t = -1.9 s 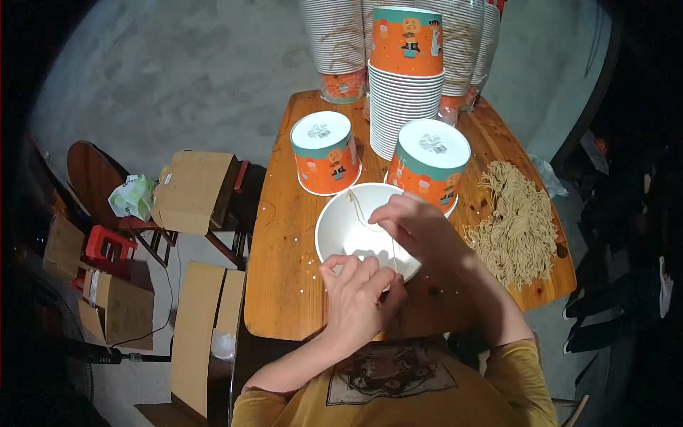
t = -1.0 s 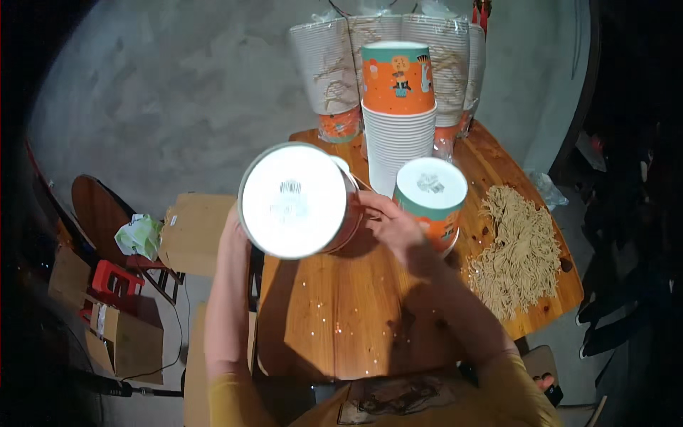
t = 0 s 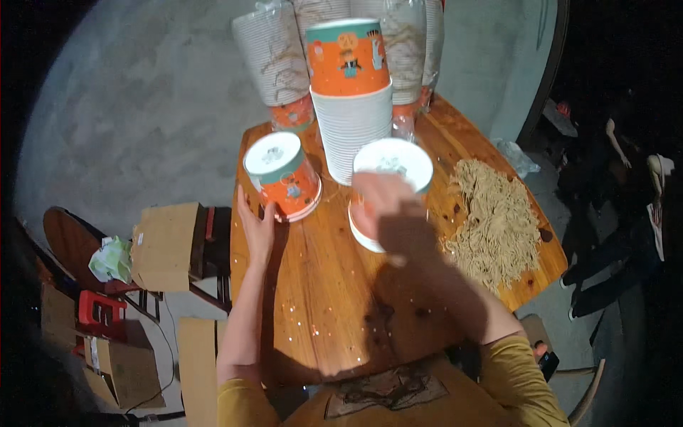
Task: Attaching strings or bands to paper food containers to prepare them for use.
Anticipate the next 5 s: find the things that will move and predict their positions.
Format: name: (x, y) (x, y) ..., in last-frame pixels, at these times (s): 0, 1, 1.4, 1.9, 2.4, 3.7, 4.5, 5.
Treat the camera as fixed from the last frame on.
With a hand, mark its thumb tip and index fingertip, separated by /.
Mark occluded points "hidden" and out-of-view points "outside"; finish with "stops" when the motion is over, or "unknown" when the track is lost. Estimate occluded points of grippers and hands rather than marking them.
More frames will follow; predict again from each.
orange paper bucket: (390, 190) (399, 194) (404, 186) (405, 179) (456, 123) (336, 242) stops
short stack of orange paper buckets: (387, 203) (396, 206) (398, 208) (397, 218) (420, 197) stops
left hand: (270, 204)/(237, 187) (391, 241)/(347, 201) (384, 233)/(351, 198) (383, 228)/(353, 202) (382, 233)/(358, 199) (331, 289)/(342, 267) (419, 308)/(419, 281) (406, 304)/(407, 284)
right hand: (357, 209)/(357, 182) (402, 183)/(411, 178) (399, 180)/(408, 176) (400, 163)/(411, 159) (568, 131)/(560, 110) (478, 251)/(477, 244) (404, 291)/(403, 288) (456, 262)/(456, 252)

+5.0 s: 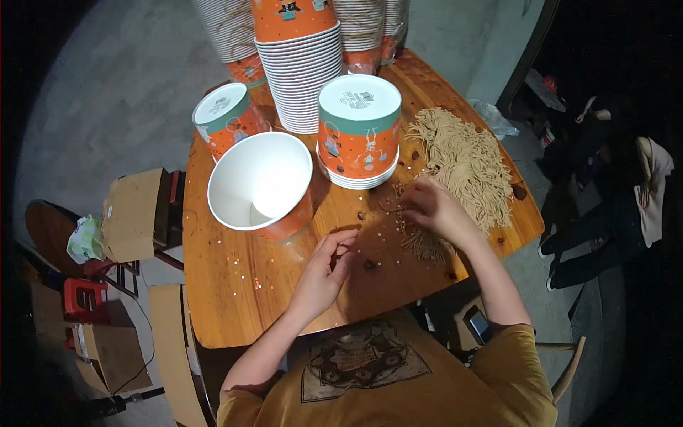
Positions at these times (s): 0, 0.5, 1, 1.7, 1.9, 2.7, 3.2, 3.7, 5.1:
orange paper bucket: (265, 188) (265, 188) (265, 188) (261, 186) (263, 201) (249, 210) (249, 224) (249, 225) (260, 226)
tan twine string: (397, 207) (386, 197) (333, 255) (324, 278) (335, 248) (309, 229) (296, 218) (290, 216) (325, 227)
left hand: (351, 256)/(352, 234) (344, 253)/(352, 232) (328, 265)/(328, 246) (273, 227)/(277, 205) (239, 216)/(249, 199) (212, 218)/(217, 201) (236, 214)/(238, 198) (254, 228)/(250, 202) (303, 224)/(303, 226)
right hand: (410, 212)/(410, 201) (394, 199)/(397, 195) (337, 252)/(340, 248) (288, 294)/(289, 289) (302, 256)/(304, 253) (288, 233)/(290, 227) (287, 220)/(289, 219) (280, 221)/(286, 211) (320, 230)/(323, 223)

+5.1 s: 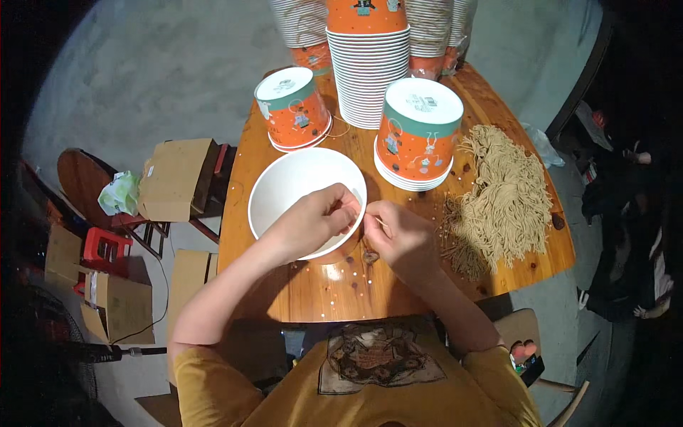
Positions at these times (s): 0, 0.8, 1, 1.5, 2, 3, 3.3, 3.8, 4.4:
orange paper bucket: (311, 206) (324, 206) (327, 207) (316, 203) (302, 204) (312, 202) stops
tan twine string: (375, 219) (382, 245) (379, 243) (382, 224) (358, 214) (360, 211) (355, 219) (359, 216) (348, 237)
left hand: (354, 212)/(352, 214) (366, 256)/(370, 242) (365, 252)/(367, 241) (336, 228)/(338, 202) (324, 227)/(329, 192) (331, 190)/(326, 190) (339, 176)/(339, 186) (348, 205)/(358, 195) (356, 190)/(359, 197)
right hand: (369, 220)/(374, 215) (386, 249)/(385, 249) (380, 246)/(380, 247) (371, 225)/(377, 222) (345, 210)/(351, 204) (367, 219)/(371, 217) (363, 226)/(367, 225) (372, 220)/(366, 224) (344, 275)/(348, 267)

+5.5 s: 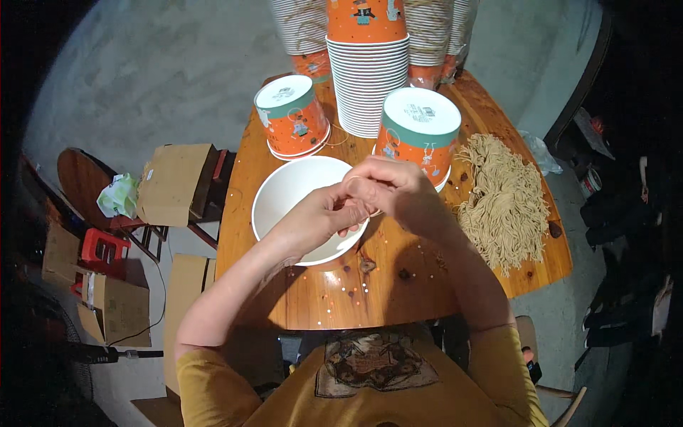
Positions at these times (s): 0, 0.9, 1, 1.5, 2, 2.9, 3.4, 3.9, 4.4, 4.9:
orange paper bucket: (313, 212) (313, 212) (313, 212) (313, 212) (313, 212) (313, 212) (313, 212) (321, 200) (317, 201) (315, 202)
tan twine string: (363, 205) (375, 194) (374, 196) (366, 206) (382, 202) (377, 209) (374, 210) (379, 205) (378, 213) (374, 216)
left hand: (367, 210)/(368, 213) (367, 205)/(367, 212) (367, 205)/(367, 211) (365, 209)/(367, 206) (363, 215)/(364, 201) (367, 217)/(367, 187) (372, 220)/(369, 204) (370, 212)/(366, 204) (362, 207)/(358, 201) (356, 207)/(352, 201)
right hand: (356, 181)/(349, 186) (375, 217)/(386, 213) (378, 216)/(386, 215) (367, 224)/(366, 225) (406, 192)/(394, 183) (377, 211)/(383, 209) (380, 211)/(386, 212) (382, 213)/(385, 209) (374, 216)/(381, 214) (371, 214)/(379, 211)

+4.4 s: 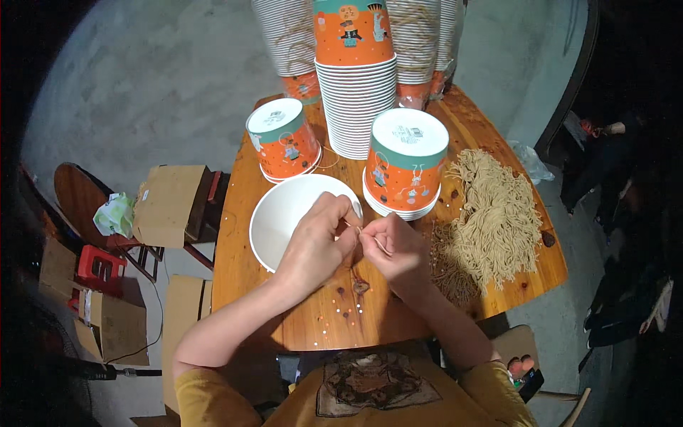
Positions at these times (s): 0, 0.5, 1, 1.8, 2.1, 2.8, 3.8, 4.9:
tan twine string: (369, 236) (365, 239) (363, 237) (369, 224) (361, 224) (367, 225) (366, 229) (364, 231)
left hand: (353, 231)/(348, 225) (348, 231)/(344, 225) (344, 229)/(340, 227) (354, 228)/(346, 207) (355, 227)/(349, 206) (354, 228)/(354, 211) (352, 223)/(347, 210) (357, 229)/(353, 223)
right hand: (365, 239)/(372, 236) (362, 237)/(370, 234) (360, 237)/(367, 234) (366, 226)/(371, 217) (371, 233)/(369, 226) (376, 225)/(375, 222) (369, 232)/(374, 226) (371, 238)/(375, 230)

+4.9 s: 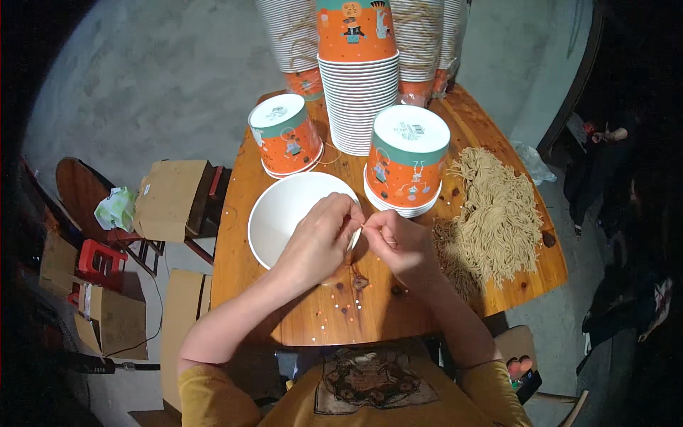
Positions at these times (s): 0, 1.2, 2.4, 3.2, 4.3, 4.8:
orange paper bucket: (307, 226) (314, 216) (346, 222) (346, 222) (319, 204) (307, 222)
tan twine string: (363, 226) (326, 226) (320, 206) (374, 212) (360, 212) (340, 185)
left hand: (356, 225)/(352, 219) (324, 237)/(314, 246) (290, 247)/(294, 240) (380, 237)/(374, 213) (334, 240)/(332, 227) (292, 223)/(299, 206)
right hand: (370, 233)/(374, 226) (331, 219)/(335, 215) (334, 184)/(327, 188) (450, 172)/(400, 160) (404, 217)/(406, 217) (356, 216)/(358, 209)

